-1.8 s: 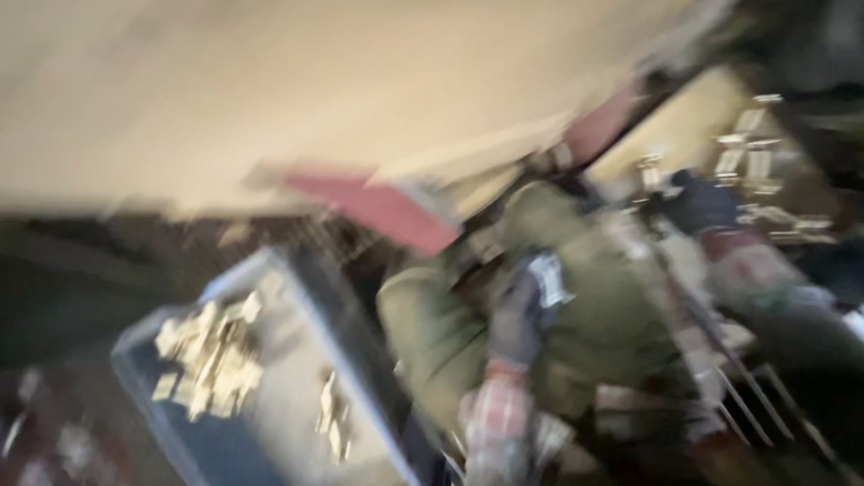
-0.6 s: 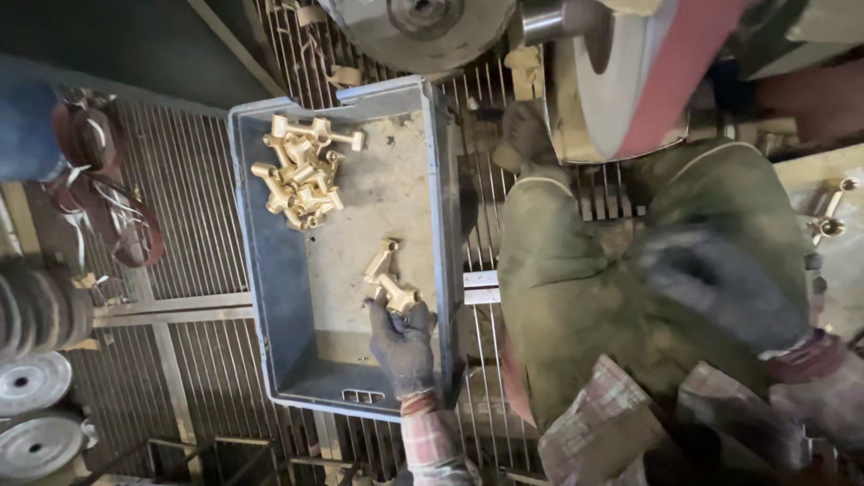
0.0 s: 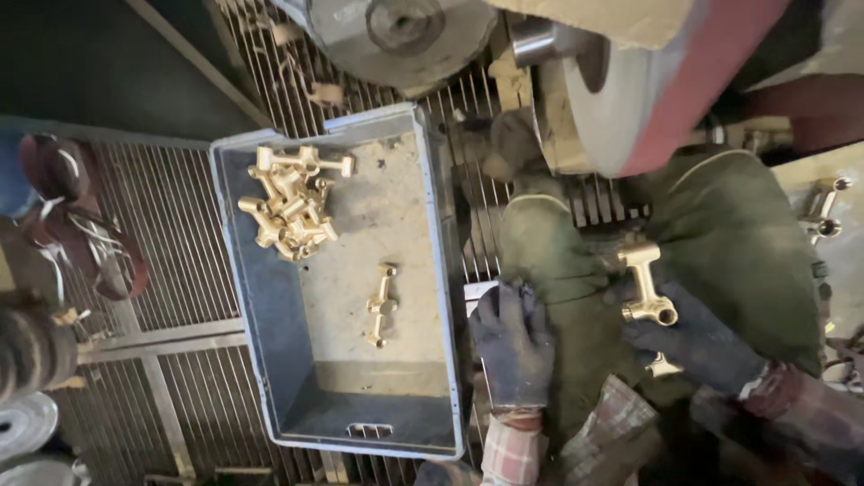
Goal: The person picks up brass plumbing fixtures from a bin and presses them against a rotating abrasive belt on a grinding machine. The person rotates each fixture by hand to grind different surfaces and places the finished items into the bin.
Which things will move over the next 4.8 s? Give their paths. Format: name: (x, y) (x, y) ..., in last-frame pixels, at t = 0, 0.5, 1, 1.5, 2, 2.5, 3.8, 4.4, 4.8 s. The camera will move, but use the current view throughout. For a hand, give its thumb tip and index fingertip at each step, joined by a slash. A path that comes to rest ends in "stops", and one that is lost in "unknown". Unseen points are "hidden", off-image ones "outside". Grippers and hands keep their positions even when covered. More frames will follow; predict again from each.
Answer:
brass plumbing fixture: (651, 308) (626, 286) (614, 192) (620, 206) (613, 180) (621, 204) (646, 339) (647, 248) (620, 196)
left hand: (532, 299)/(510, 281) (601, 258)/(591, 230) (585, 172)/(587, 169) (592, 176)/(596, 168) (601, 181)/(598, 171) (590, 184)/(575, 167) (639, 328)/(611, 289) (620, 222)/(610, 203) (585, 176)/(579, 170)
right hand: (636, 335)/(624, 300) (603, 309)/(583, 285) (593, 217)/(583, 189) (599, 228)/(581, 183) (593, 204)/(583, 189) (602, 233)/(586, 199) (651, 388)/(615, 322) (614, 283)/(606, 243) (603, 222)/(586, 197)

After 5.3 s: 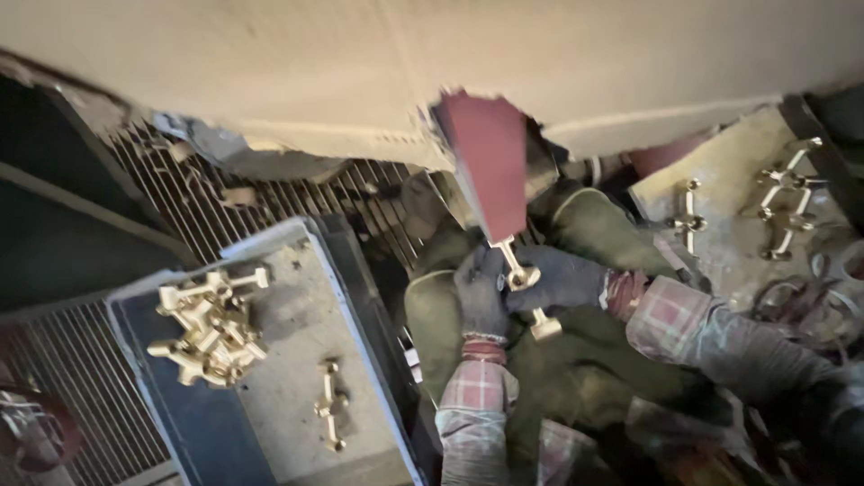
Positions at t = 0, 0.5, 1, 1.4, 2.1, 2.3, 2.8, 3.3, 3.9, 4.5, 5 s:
brass plumbing fixture: (522, 278) (528, 264) (528, 280) (528, 243) (553, 373) (565, 358) (593, 325) (517, 199) (559, 211) (586, 306) (609, 339)
left hand: (497, 244)/(503, 238) (509, 249)/(502, 238) (503, 253)/(497, 239) (523, 258)/(521, 228) (564, 414)/(524, 368) (576, 411)/(529, 376) (513, 361)/(524, 328) (480, 229)/(505, 225) (494, 228)/(517, 227) (498, 303)/(511, 280) (518, 352)/(529, 325)
right hand: (508, 308)/(491, 279) (518, 290)/(509, 275) (514, 299)/(496, 279) (510, 263)/(497, 250) (583, 378)/(567, 348) (590, 397)/(568, 369) (585, 357)/(560, 308) (512, 194)/(512, 191) (544, 222)/(540, 228) (571, 339)/(560, 309) (610, 353)/(577, 310)

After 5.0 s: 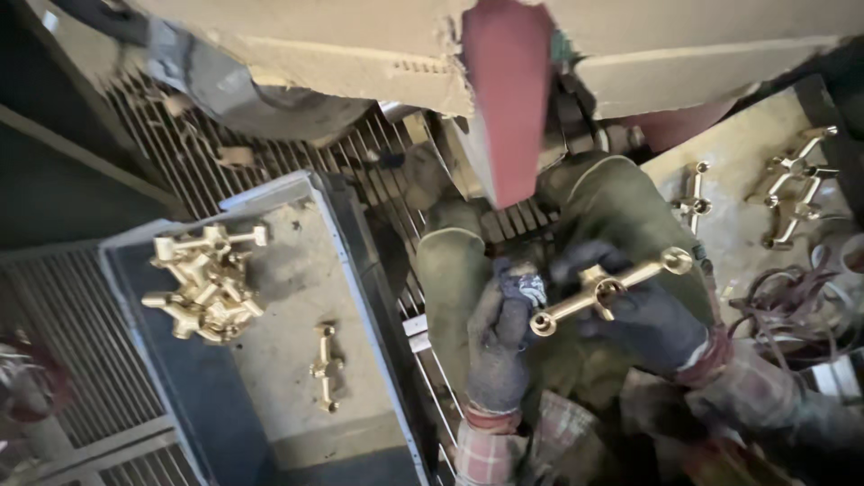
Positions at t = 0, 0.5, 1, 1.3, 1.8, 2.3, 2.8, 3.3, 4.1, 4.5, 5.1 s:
brass plumbing fixture: (605, 290) (591, 270) (521, 173) (548, 166) (554, 177) (599, 262) (590, 279) (526, 256) (527, 241) (527, 211) (522, 244)
left hand: (514, 300)/(525, 277) (514, 293)/(531, 271) (487, 201)/(505, 201) (491, 195)/(514, 195) (495, 197)/(516, 197) (520, 277)/(531, 251) (523, 288)/(507, 259) (503, 225)/(498, 212) (504, 214)/(494, 203) (502, 208)/(512, 201) (499, 218)/(501, 212)
right hand: (605, 302)/(573, 264) (584, 297)/(557, 266) (520, 160)/(514, 165) (541, 180)/(535, 178) (551, 175)/(544, 183) (602, 290)/(574, 232) (578, 266)/(560, 268) (518, 280)/(504, 252) (518, 266)/(501, 235) (518, 232)/(500, 208) (516, 269)/(497, 240)

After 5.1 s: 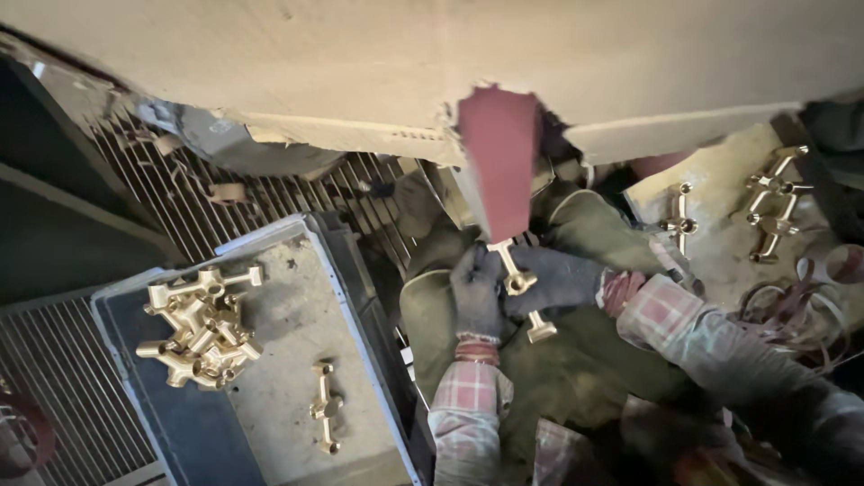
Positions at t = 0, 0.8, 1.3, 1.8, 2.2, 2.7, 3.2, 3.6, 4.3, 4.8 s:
brass plumbing fixture: (518, 282) (607, 396) (577, 404) (510, 289) (504, 245) (528, 280) (505, 254) (522, 291) (613, 370) (553, 388)
left hand: (494, 254)/(497, 247) (554, 399)/(524, 353) (568, 406)/(545, 361) (487, 263)/(482, 253) (484, 236)/(484, 229) (505, 248)/(500, 241) (477, 238)/(477, 231) (498, 257)/(496, 249) (556, 359)/(543, 320) (586, 462)/(546, 434)
right hand: (513, 310)/(493, 279) (585, 396)/(550, 367) (565, 433)/(545, 405) (502, 317)/(486, 296) (496, 272)/(483, 250) (517, 307)/(496, 283) (498, 277)/(479, 247) (514, 318)/(493, 286) (600, 377)/(566, 338) (588, 419)/(583, 383)

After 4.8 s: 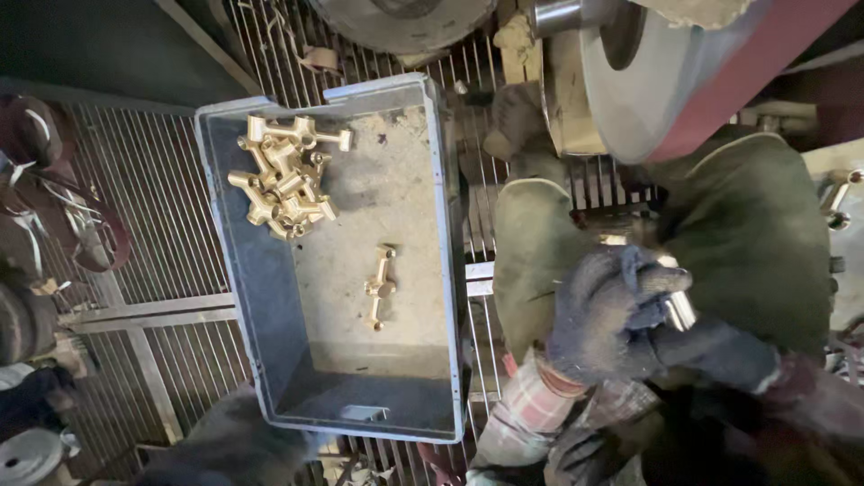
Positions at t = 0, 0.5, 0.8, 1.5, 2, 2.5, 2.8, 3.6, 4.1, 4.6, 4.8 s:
brass plumbing fixture: (655, 281) (760, 256) (728, 158) (702, 101) (729, 205) (713, 233) (737, 216) (714, 109) (712, 139) (820, 236) (847, 251)
left hand: (693, 329)/(669, 280) (649, 263)/(657, 228) (655, 192)/(666, 178) (629, 120)/(656, 125) (637, 187)/(651, 173) (627, 197)/(655, 182) (632, 226)/(639, 205) (630, 119)/(653, 127) (648, 144)/(660, 143) (706, 192)/(733, 183) (695, 212)/(712, 215)
right hand: (668, 337)/(670, 307) (750, 291)/(727, 234) (711, 177)/(698, 156) (698, 111)/(687, 114) (711, 239)/(711, 169) (731, 240)/(690, 212) (718, 236)/(711, 200) (692, 105)/(682, 120) (677, 145)/(677, 150) (774, 251)/(820, 216) (811, 259)/(827, 242)

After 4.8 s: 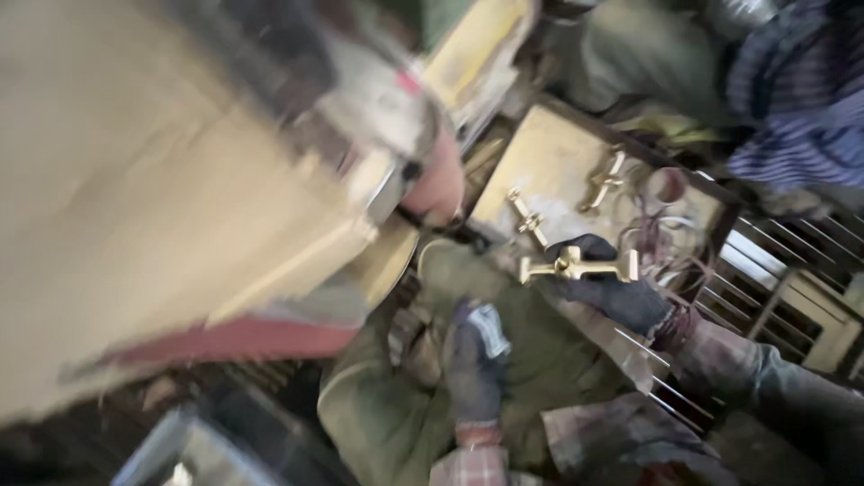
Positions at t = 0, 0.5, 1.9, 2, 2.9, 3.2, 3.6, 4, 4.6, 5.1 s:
brass plumbing fixture: (574, 266) (536, 186) (567, 191) stops
brass plumbing fixture: outside outside outside outside (475, 422) (449, 367) (410, 310) (413, 310) (414, 300) (421, 320)
left hand: (470, 323)/(484, 310) (426, 293)/(439, 270) outside outside (435, 436)/(412, 416) (413, 368)/(398, 343) (384, 298)/(386, 292) (392, 295)/(385, 284) (414, 300)/(408, 282) (386, 305)/(383, 295)
right hand: (561, 291)/(560, 268) (537, 209)/(553, 201) (485, 363)/(479, 339) (488, 398)/(463, 375) (494, 444)/(443, 414) (460, 391)/(435, 362) (408, 342)/(391, 318) (409, 343)/(395, 324) (408, 326)/(386, 305) (428, 346)/(407, 321)

